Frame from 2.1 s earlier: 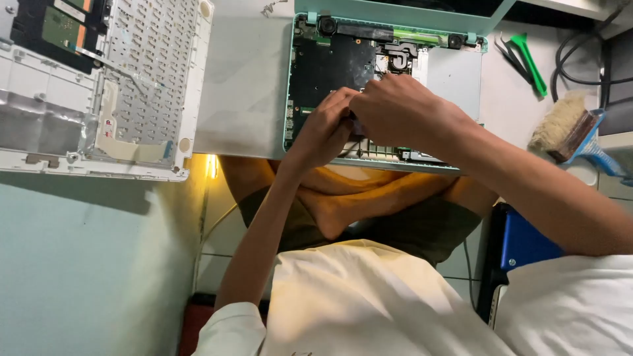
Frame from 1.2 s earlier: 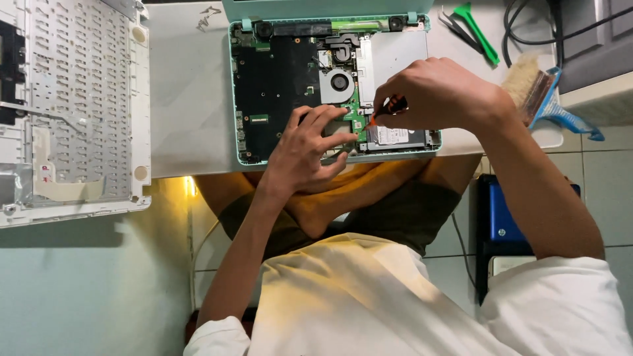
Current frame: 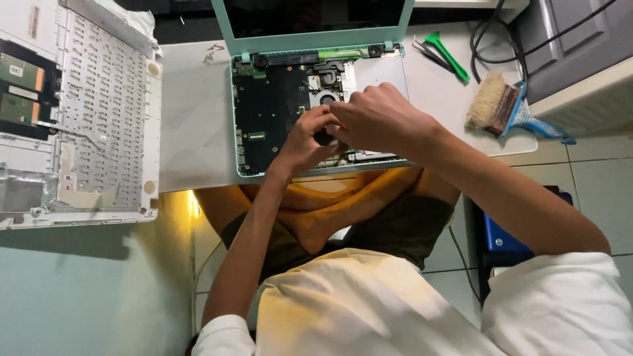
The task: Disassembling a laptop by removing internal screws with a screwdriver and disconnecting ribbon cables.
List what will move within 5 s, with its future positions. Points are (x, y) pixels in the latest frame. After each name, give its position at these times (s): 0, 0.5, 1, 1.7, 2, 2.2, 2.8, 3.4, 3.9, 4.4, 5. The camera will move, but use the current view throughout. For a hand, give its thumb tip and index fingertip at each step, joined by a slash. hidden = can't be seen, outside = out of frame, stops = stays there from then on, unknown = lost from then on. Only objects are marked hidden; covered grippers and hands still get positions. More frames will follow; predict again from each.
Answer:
orange and black screwdriver: (342, 127) (344, 120) (343, 120) (341, 120) (341, 114) (351, 120) hidden hidden hidden (373, 115) (373, 107)
left hand: (351, 146)/(345, 129) (346, 145)/(341, 132) (352, 148)/(353, 123) (352, 145)/(349, 120) (353, 146)/(349, 112) (349, 143)/(351, 132) (344, 144)/(352, 138) (326, 138)/(347, 116) (322, 135)/(343, 118) (329, 132)/(340, 119) (333, 133)/(344, 122)
right hand: (341, 128)/(346, 122) (334, 132)/(342, 115) (338, 114)/(371, 126) (321, 127)/(346, 108) (334, 126)/(348, 101) (330, 135)/(379, 129) (340, 128)/(346, 121) (350, 135)/(354, 132) (347, 133)/(362, 135) (361, 124)/(369, 117) (361, 114)/(367, 109)

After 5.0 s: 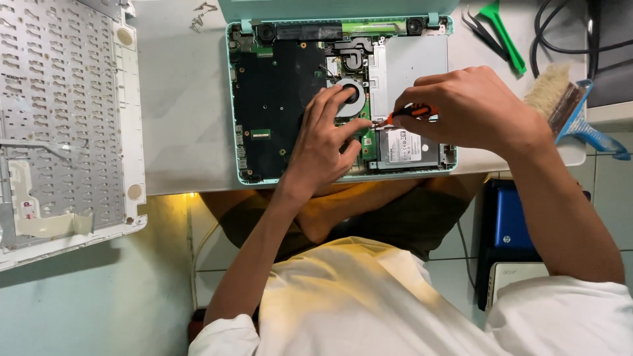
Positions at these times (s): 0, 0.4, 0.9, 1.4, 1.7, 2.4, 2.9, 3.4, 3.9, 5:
orange and black screwdriver: (409, 113) (403, 116) (381, 121) (380, 112) (385, 116) (388, 113) (390, 112) (386, 105) (386, 110) (381, 120)
left hand: (354, 136)/(368, 124) (356, 137)/(368, 125) (384, 140)/(374, 116) (376, 137)/(385, 106) (379, 136)/(380, 124) (366, 130)/(378, 111) (379, 128)/(382, 105) (384, 132)/(385, 104) (384, 132)/(381, 114) (347, 117)/(360, 100)
right hand: (394, 122)/(401, 112) (386, 120)/(397, 111) (380, 121)/(391, 102) (359, 115)/(394, 105) (364, 119)/(389, 115) (362, 117)/(405, 110) (371, 130)/(395, 103) (366, 107)/(392, 91) (348, 115)/(407, 113) (373, 122)/(398, 113)

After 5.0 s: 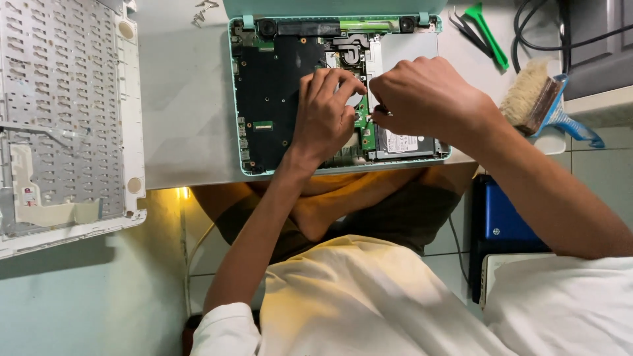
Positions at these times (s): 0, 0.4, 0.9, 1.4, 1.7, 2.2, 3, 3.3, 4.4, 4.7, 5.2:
orange and black screwdriver: (380, 110) (386, 101) (395, 91) (390, 92) (378, 94) (375, 83) (368, 65) (374, 74) (377, 87) hidden hidden
left hand: (347, 108)/(359, 91) (345, 107)/(357, 103) (346, 109)/(357, 105) (349, 107)/(357, 105) (374, 111)/(365, 95) (377, 107)/(367, 82) (361, 99)/(363, 81) (377, 107)/(366, 71) (372, 104)/(367, 92) (359, 102)/(367, 74) (338, 103)/(353, 90)
right hand: (373, 112)/(396, 104) (377, 105)/(400, 110) (377, 97)/(394, 86) (374, 97)/(394, 91) (375, 98)/(379, 69) (346, 80)/(384, 67) (358, 93)/(369, 50) (343, 81)/(411, 93) (364, 103)/(378, 59) (370, 86)/(404, 93) (378, 89)/(400, 96)

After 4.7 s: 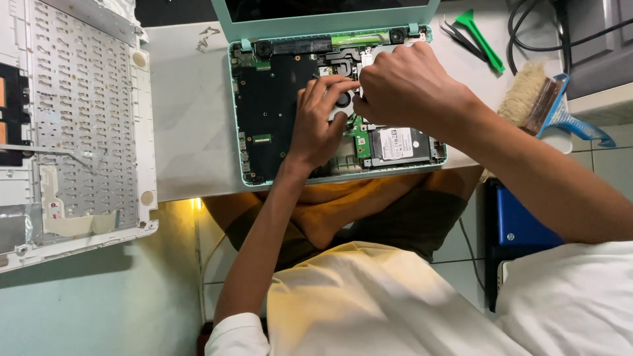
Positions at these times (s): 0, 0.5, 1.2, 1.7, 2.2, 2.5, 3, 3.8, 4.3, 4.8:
orange and black screwdriver: hidden hidden hidden (399, 89) (406, 65) (400, 61) (391, 66) (355, 54) (368, 58) (364, 55)
left hand: (347, 112)/(358, 84) (331, 113)/(345, 100) (249, 123)/(261, 100) (259, 126)/(264, 127) (324, 88)/(333, 71) (336, 87)/(344, 71) (346, 94)/(353, 83) (362, 90)/(352, 64) (367, 84)/(361, 67) (361, 82)/(369, 59)
right hand: (362, 95)/(394, 100) (369, 98)/(391, 103) (363, 103)/(373, 104) (392, 103)/(389, 85) (396, 70)/(400, 61) (388, 68)/(392, 57) (380, 71)/(384, 64) (342, 65)/(359, 44) (332, 56)/(402, 65) (345, 51)/(360, 38)

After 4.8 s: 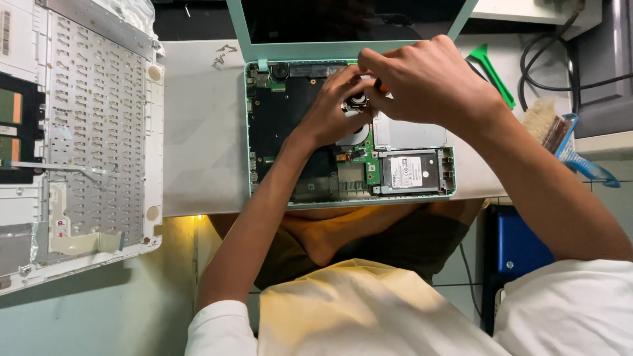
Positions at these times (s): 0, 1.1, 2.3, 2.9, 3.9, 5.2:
orange and black screwdriver: (380, 87) (375, 97) (383, 95) (400, 76) (379, 86) (386, 65)
left hand: (374, 111)/(383, 89) (348, 92)/(365, 80) (348, 101)/(356, 96) (352, 107)/(362, 93) (351, 106)/(362, 88) (379, 84)/(380, 67)
right hand: (362, 82)/(377, 70) (374, 100)/(388, 98) (377, 100)/(388, 96) (390, 83)/(396, 76) (373, 86)/(380, 63) (367, 58)/(385, 43)

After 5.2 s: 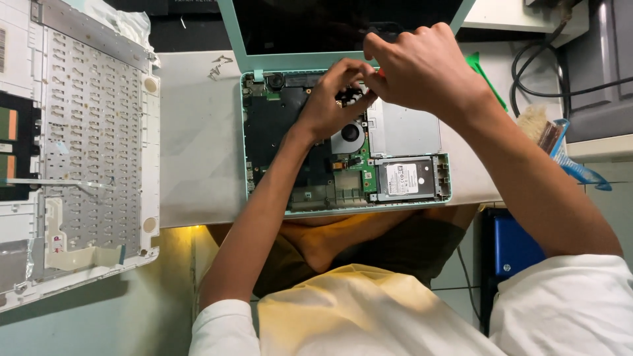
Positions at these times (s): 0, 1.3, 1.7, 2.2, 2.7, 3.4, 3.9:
right hand: (362, 67)/(379, 53) (359, 89)/(381, 54) (361, 82)/(394, 66) (375, 80)/(394, 67) (371, 81)/(392, 67) stops

